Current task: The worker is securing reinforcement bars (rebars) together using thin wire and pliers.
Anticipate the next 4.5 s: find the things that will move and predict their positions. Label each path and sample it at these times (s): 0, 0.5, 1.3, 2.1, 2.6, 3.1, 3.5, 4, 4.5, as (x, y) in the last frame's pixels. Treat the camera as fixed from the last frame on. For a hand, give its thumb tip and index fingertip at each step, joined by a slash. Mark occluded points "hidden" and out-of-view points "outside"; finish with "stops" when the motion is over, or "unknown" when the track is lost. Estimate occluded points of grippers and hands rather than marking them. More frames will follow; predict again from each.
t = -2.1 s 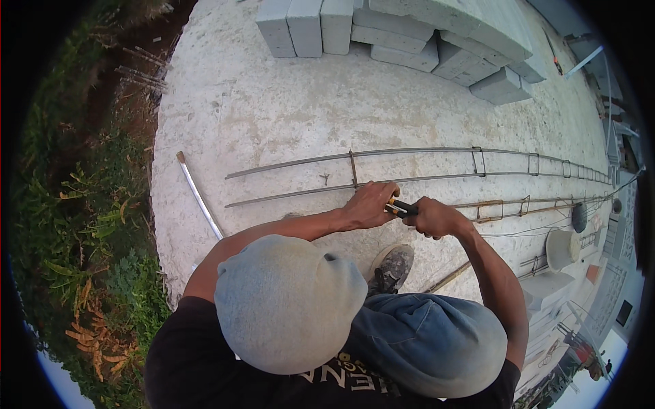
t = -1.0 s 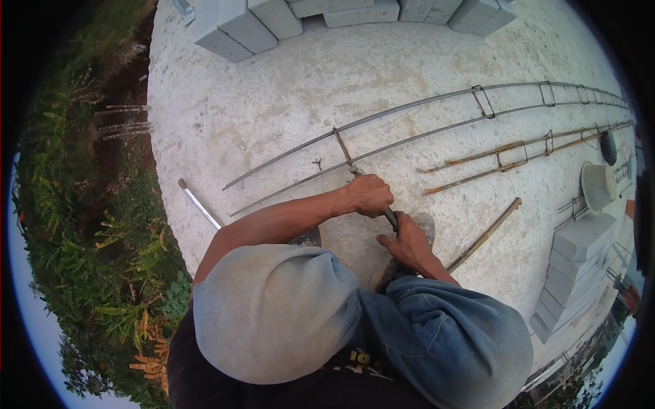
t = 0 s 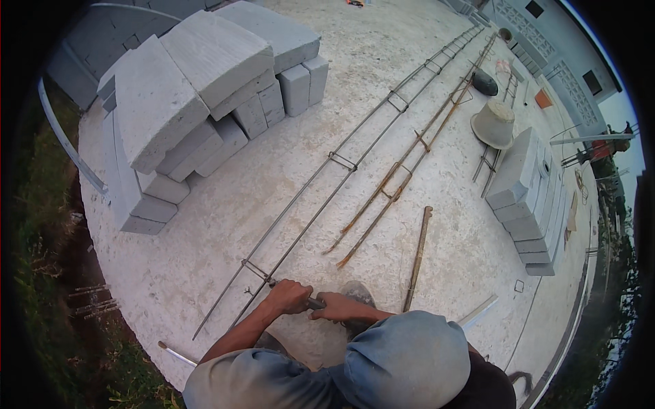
black-handled pliers: (307, 301) (306, 300) (388, 262) (384, 267) (384, 265) stops
left hand: (307, 307)/(301, 295) (299, 301)/(304, 285) (261, 294)/(244, 265) (253, 284)/(226, 267) (251, 278)/(239, 274) (259, 285)/(256, 285) (259, 280)/(256, 278) (252, 271)/(257, 279) (256, 278)/(258, 276)
right hand: (307, 317)/(315, 314) (315, 308)/(311, 325) (380, 280)/(378, 282) (375, 283)/(373, 280) (376, 280)/(374, 282) (374, 281)/(374, 284) (375, 275)/(377, 281) (383, 265)/(382, 273) (411, 259)/(414, 263)

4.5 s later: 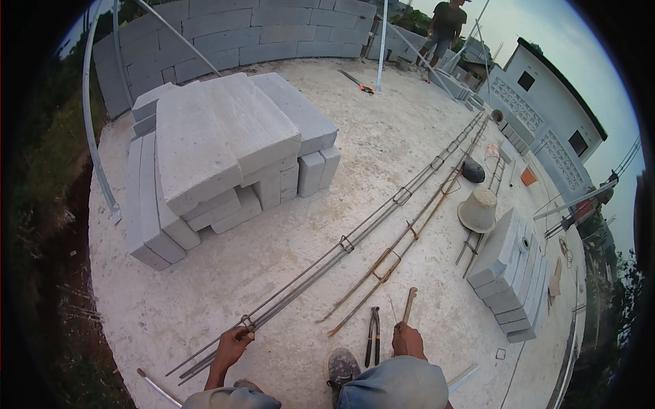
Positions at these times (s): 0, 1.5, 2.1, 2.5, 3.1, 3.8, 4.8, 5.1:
thin tie wire: (394, 312) (270, 327) (261, 330) (257, 325) (263, 326) (262, 328) (323, 341) (330, 324)
left hand: (250, 331)/(251, 330) (248, 324)/(248, 326) (249, 331)/(246, 331) (248, 331)/(244, 324) (248, 321)/(241, 320) (247, 324)/(247, 329) stops
right hand: (395, 330)/(397, 334) (272, 331)/(266, 328) (255, 328)/(259, 327) (255, 326)/(258, 326) (252, 328)/(254, 325) (249, 329)/(252, 327) (247, 333)/(258, 328) (254, 333)/(259, 329)

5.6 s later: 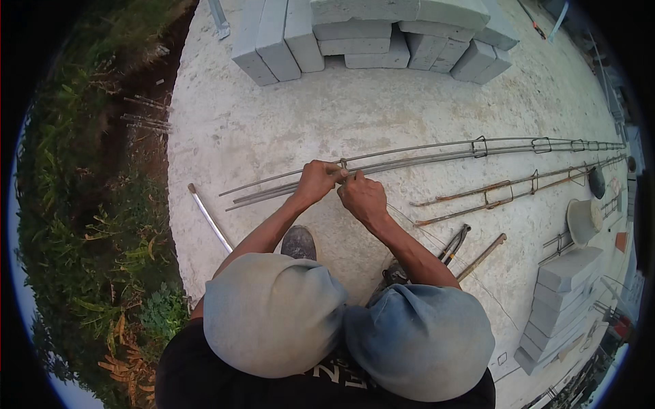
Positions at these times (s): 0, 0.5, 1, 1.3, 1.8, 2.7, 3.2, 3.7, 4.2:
black-handled pliers: (453, 246) (453, 246) (453, 246) (441, 249) (459, 259) (360, 216) (370, 215) (382, 205) (369, 223)
thin tie wire: (411, 220) (358, 202) (372, 221) (369, 226) (371, 225) (365, 213) (372, 210) (419, 236) hidden
left hand: (345, 172)/(342, 172) (346, 176)/(342, 180) (348, 172)/(343, 179) (338, 178)/(332, 183) (350, 202)/(350, 198) (362, 201)/(367, 206) (369, 202)/(375, 217) (385, 212)/(399, 195) (362, 229)/(363, 225)
right hand: (346, 186)/(353, 186) (352, 202)/(352, 198) (356, 192)/(350, 195) (428, 225)/(443, 227) (457, 261)/(453, 260) (362, 232)/(367, 232) (376, 230)/(383, 237) (389, 221)/(393, 225) (369, 245)/(380, 247)

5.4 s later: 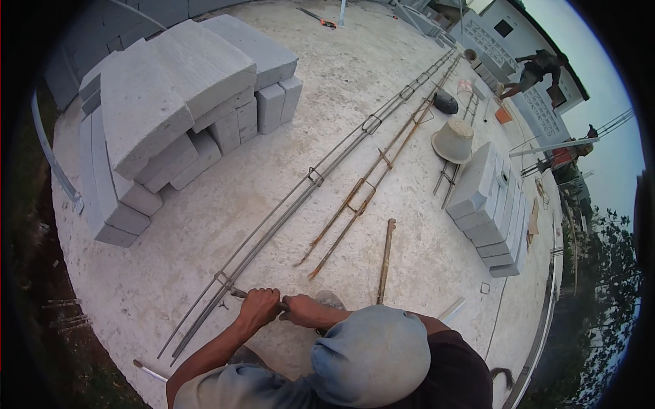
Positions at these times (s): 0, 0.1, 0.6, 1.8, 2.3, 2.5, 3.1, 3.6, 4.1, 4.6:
black-handled pliers: (270, 302) (263, 309) (274, 305) (364, 272) (373, 271) (371, 267) (366, 259) (380, 264) (375, 271) (370, 273)
long grey rebar cage: (315, 177) (315, 177) (315, 177) (306, 159) (310, 169) (312, 177) (306, 143) (298, 134) (302, 155) (317, 177)
left hand: (273, 309)/(270, 301) (271, 313)/(272, 307) (286, 302)/(284, 298) (192, 255)/(181, 271) (220, 283)/(212, 294) (229, 291)/(223, 294) (168, 227)/(176, 229) (149, 210)/(157, 213) (164, 244)/(172, 251) (202, 281)/(211, 290)
right hand: (279, 322)/(284, 315) (270, 323)/(281, 329) (290, 304)/(297, 321) (359, 297)/(367, 296) (367, 292)/(374, 293) (364, 286)/(371, 288) (360, 280)/(368, 280) (371, 284)/(379, 286) (367, 291)/(377, 290) (312, 194)/(300, 210)

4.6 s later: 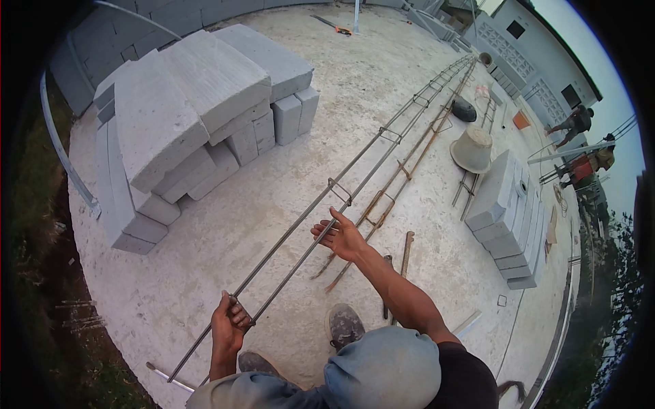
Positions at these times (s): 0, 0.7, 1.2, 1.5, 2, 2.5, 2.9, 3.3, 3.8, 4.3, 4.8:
black-handled pliers: (388, 288) (388, 288) (388, 288) (388, 288) (388, 288) (389, 286) (370, 281) (273, 269) (252, 272) (303, 306) (305, 311)
long grey rebar cage: (339, 192) (335, 184) (325, 192) (324, 192) (323, 193) (321, 193) (324, 192) (325, 192) (332, 190) (327, 193) (323, 195)
left hand: (223, 291)/(232, 301) (206, 284)/(218, 294) (229, 274)/(241, 273) (244, 301)/(239, 300) (243, 291)/(241, 302) (243, 291)/(243, 302) (246, 289)/(247, 299) (248, 292)/(247, 300) (252, 291)/(251, 299) (245, 295)/(244, 304) (239, 299)/(238, 308)
right hand: (333, 210)/(322, 225) (315, 200)/(320, 210) (344, 245)/(348, 239) (371, 279)/(375, 273) (391, 281)/(400, 273) (389, 283)/(401, 277) (371, 275)/(375, 273) (282, 276)/(282, 266) (259, 285)/(254, 276) (314, 318)/(312, 300) (388, 277)/(389, 276)

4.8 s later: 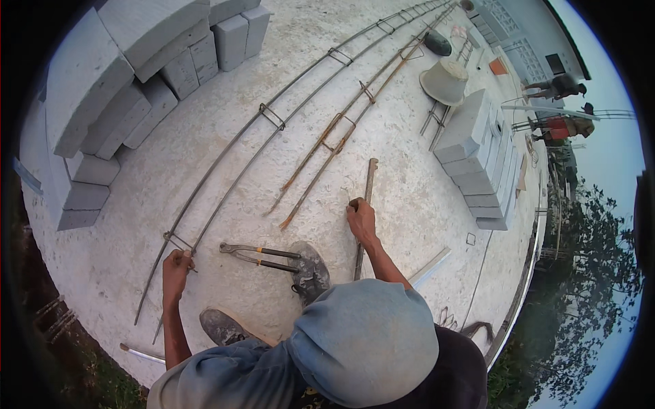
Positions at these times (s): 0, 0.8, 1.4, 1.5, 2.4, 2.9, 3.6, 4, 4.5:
thin tie wire: (350, 204) (213, 244) (202, 247) (201, 248) (202, 250) (205, 245) (206, 249) (205, 248) (218, 252)
left hand: (188, 250)/(190, 259) (183, 245)/(189, 248) (188, 243)/(189, 242) (183, 244)/(186, 243) (196, 252)/(186, 240) (200, 243)/(194, 247) (198, 244)/(197, 247) (196, 241)/(201, 246) (199, 240)/(204, 250)
right hand: (350, 207)/(352, 205) (220, 242)/(218, 238) (207, 245)/(208, 242) (205, 246)/(208, 246) (201, 250)/(210, 251) (204, 248)/(208, 247) (205, 257)/(209, 244) (207, 258)/(211, 245) (220, 257)/(222, 254)

